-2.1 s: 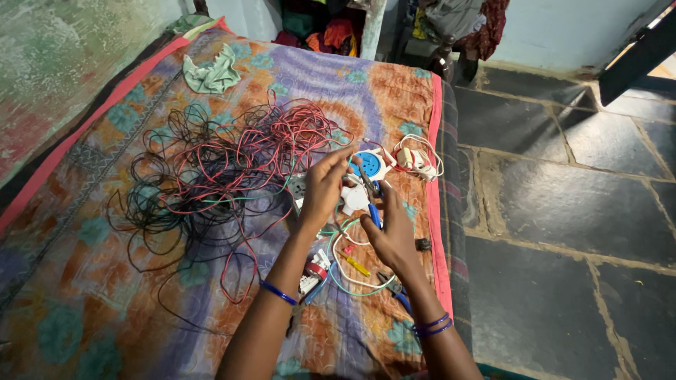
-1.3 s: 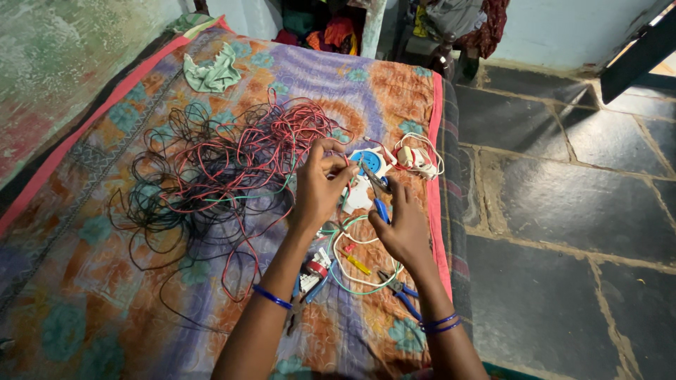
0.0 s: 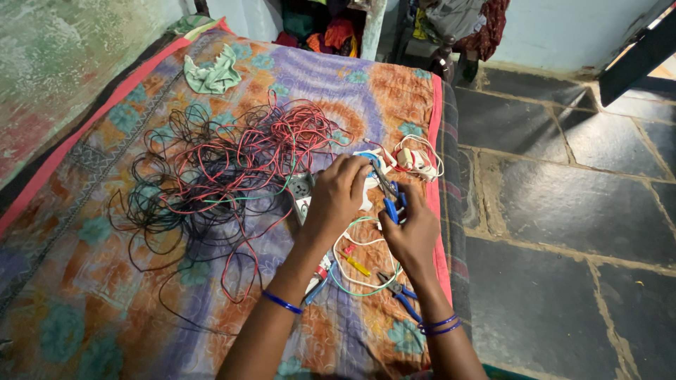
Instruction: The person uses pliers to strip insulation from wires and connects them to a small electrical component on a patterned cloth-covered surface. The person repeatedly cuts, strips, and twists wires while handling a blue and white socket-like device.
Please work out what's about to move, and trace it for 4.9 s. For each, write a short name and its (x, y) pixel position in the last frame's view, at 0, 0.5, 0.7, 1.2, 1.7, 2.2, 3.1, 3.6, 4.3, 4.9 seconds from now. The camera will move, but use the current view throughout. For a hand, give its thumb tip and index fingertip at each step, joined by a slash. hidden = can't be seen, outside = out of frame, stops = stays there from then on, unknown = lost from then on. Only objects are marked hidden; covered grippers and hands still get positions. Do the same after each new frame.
small blue-handled cutting pliers: (388, 191) (453, 176) (467, 168) (384, 193) (386, 190) (386, 189) (388, 190) (395, 191) (382, 191) (388, 186)
short thin piece of wire: (369, 166) (364, 188) (354, 175) (360, 163) (366, 169) (366, 169) (366, 169) (372, 168) (359, 161) (362, 167)
left hand: (366, 168)/(366, 163) (369, 192)/(366, 190) (353, 178)/(357, 178) (360, 168)/(355, 160) (366, 174)/(365, 167) (368, 172)/(365, 166) (367, 173)/(367, 162) (370, 172)/(374, 161) (360, 163)/(361, 157) (363, 171)/(364, 161)
right hand: (383, 212)/(398, 185) (456, 188)/(440, 176) (466, 189)/(448, 173) (376, 218)/(387, 183) (378, 215)/(396, 181) (379, 215)/(395, 181) (378, 210)/(401, 173) (383, 212)/(394, 181) (379, 218)/(396, 177) (384, 212)/(407, 170)

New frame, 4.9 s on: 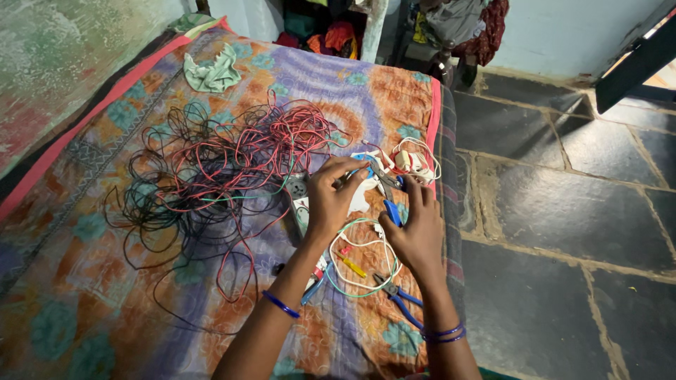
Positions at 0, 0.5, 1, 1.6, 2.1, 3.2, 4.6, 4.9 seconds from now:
small blue-handled cutting pliers: (388, 189) (393, 189) (405, 192) (457, 190) (383, 192) (389, 192) (398, 192) (427, 193)
short thin piece of wire: (362, 169) (366, 171) (377, 171) (357, 169) (345, 156) (365, 167) (376, 164) (391, 170)
left hand: (363, 173)/(364, 163) (366, 175)/(366, 165) (374, 176)/(376, 168) (360, 172)/(362, 172) (348, 159)/(351, 159) (366, 173)/(369, 172) (374, 170)/(380, 164) (384, 181)/(392, 174)
right hand: (383, 214)/(407, 173) (390, 213)/(406, 178) (401, 209)/(412, 182) (438, 197)/(454, 171) (378, 218)/(393, 183) (387, 219)/(407, 175) (390, 217)/(396, 192) (428, 207)/(418, 195)

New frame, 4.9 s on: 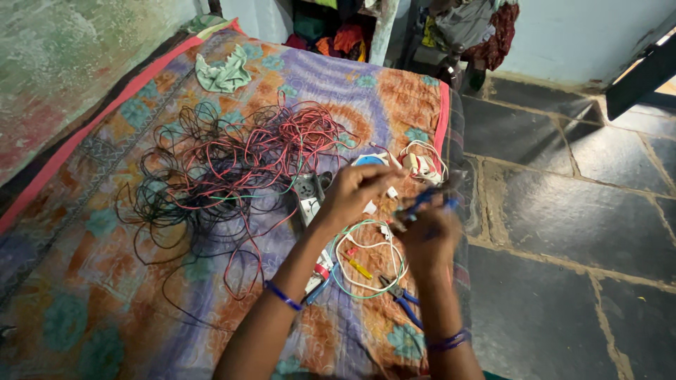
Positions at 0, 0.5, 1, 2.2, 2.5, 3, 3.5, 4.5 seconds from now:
small blue-handled cutting pliers: (433, 196) (422, 196) (389, 194) (394, 195) (395, 195) (394, 193) (396, 194) (403, 193)
short thin piece of wire: (397, 172) (357, 164) (359, 166) (370, 166) (371, 165) (371, 169) (371, 168) (378, 168)
left hand: (390, 183)/(398, 177) (356, 166)/(364, 169) (362, 174)/(366, 171) (370, 174)/(371, 172) (370, 174)/(371, 171) (372, 175)/(373, 168) (371, 174)/(374, 168) (384, 172)/(384, 166)
right hand: (433, 210)/(423, 198) (411, 214)/(420, 178) (385, 222)/(403, 180) (390, 222)/(408, 185) (395, 221)/(408, 191) (391, 221)/(414, 177) (394, 220)/(406, 182) (394, 214)/(416, 181)

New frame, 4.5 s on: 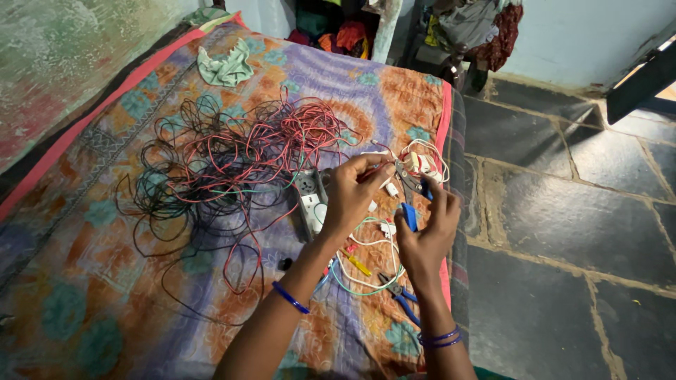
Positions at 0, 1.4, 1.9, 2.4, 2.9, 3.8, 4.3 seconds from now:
left hand: (391, 168)/(390, 162) (378, 168)/(385, 154) (378, 168)/(383, 160) (377, 166)/(386, 163) (377, 163)/(381, 164) (373, 166)/(380, 154) (372, 162)/(380, 154)
right hand: (401, 211)/(423, 178) (398, 217)/(420, 171) (400, 217)/(418, 172) (404, 222)/(403, 182) (409, 211)/(432, 169) (404, 217)/(432, 166) (405, 212)/(422, 176)

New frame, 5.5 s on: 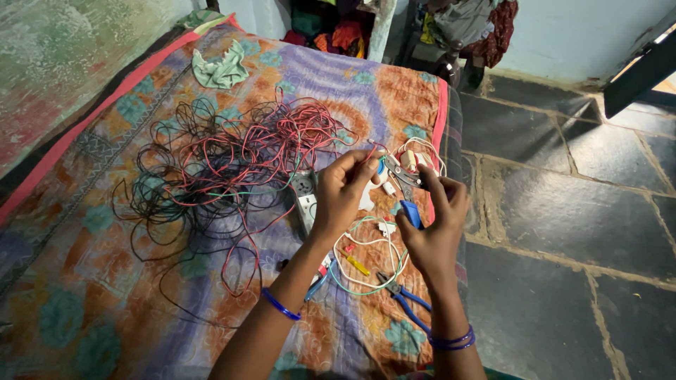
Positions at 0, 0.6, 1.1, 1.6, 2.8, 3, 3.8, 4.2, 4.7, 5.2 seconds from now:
small blue-handled cutting pliers: (407, 188) (407, 187) (405, 191) (411, 191) (396, 183) (397, 180) (402, 162) (420, 179) (396, 185) (397, 183)
short thin piece of wire: (373, 155) (378, 158) (381, 162) (384, 162) (380, 157) (380, 156) (354, 154) (354, 167) (368, 170) (372, 172)
left hand: (374, 162)/(381, 155) (378, 168)/(381, 165) (382, 169)/(384, 173) (390, 166)/(382, 176) (385, 160)/(383, 169) (380, 158)/(379, 164) (355, 160)/(354, 160) (355, 174)/(356, 171) (370, 175)/(370, 171) (370, 178)/(376, 173)
right hand: (404, 213)/(423, 168) (397, 217)/(412, 170) (398, 220)/(406, 184) (395, 218)/(412, 187) (391, 207)/(393, 178) (384, 202)/(391, 162) (404, 160)/(398, 150) (411, 202)/(411, 178) (380, 217)/(388, 183) (386, 213)/(385, 186)

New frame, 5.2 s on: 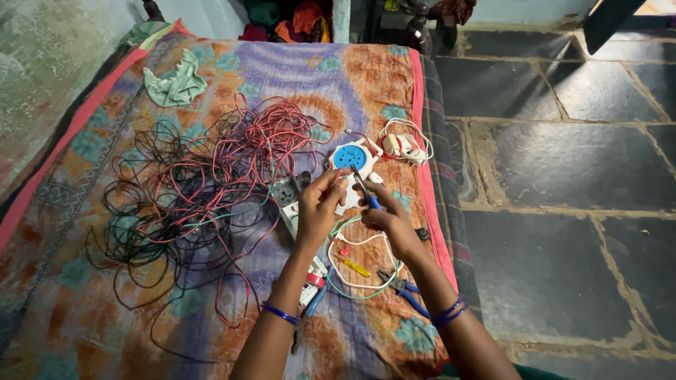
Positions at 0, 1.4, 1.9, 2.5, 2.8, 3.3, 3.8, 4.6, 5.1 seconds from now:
small blue-handled cutting pliers: (367, 192) (370, 209) (419, 193) (396, 198) (404, 209) (395, 220) stops
short thin piece of wire: (344, 175) (341, 180) (292, 165) (307, 165) (307, 162) (299, 163) stops
left hand: (344, 183)/(349, 175) (344, 185)/(346, 188) (298, 165)/(300, 167) (307, 165)/(318, 166) (309, 163)/(319, 164) (303, 169)/(309, 165) (301, 166)/(306, 159) stops
right hand: (368, 217)/(363, 186) (367, 228)/(369, 186) (406, 205)/(412, 171) (384, 209)/(404, 194) (384, 207)/(402, 197) (326, 265)/(326, 260) (327, 296)/(309, 287) (325, 298)/(321, 283) (324, 294)/(317, 281)

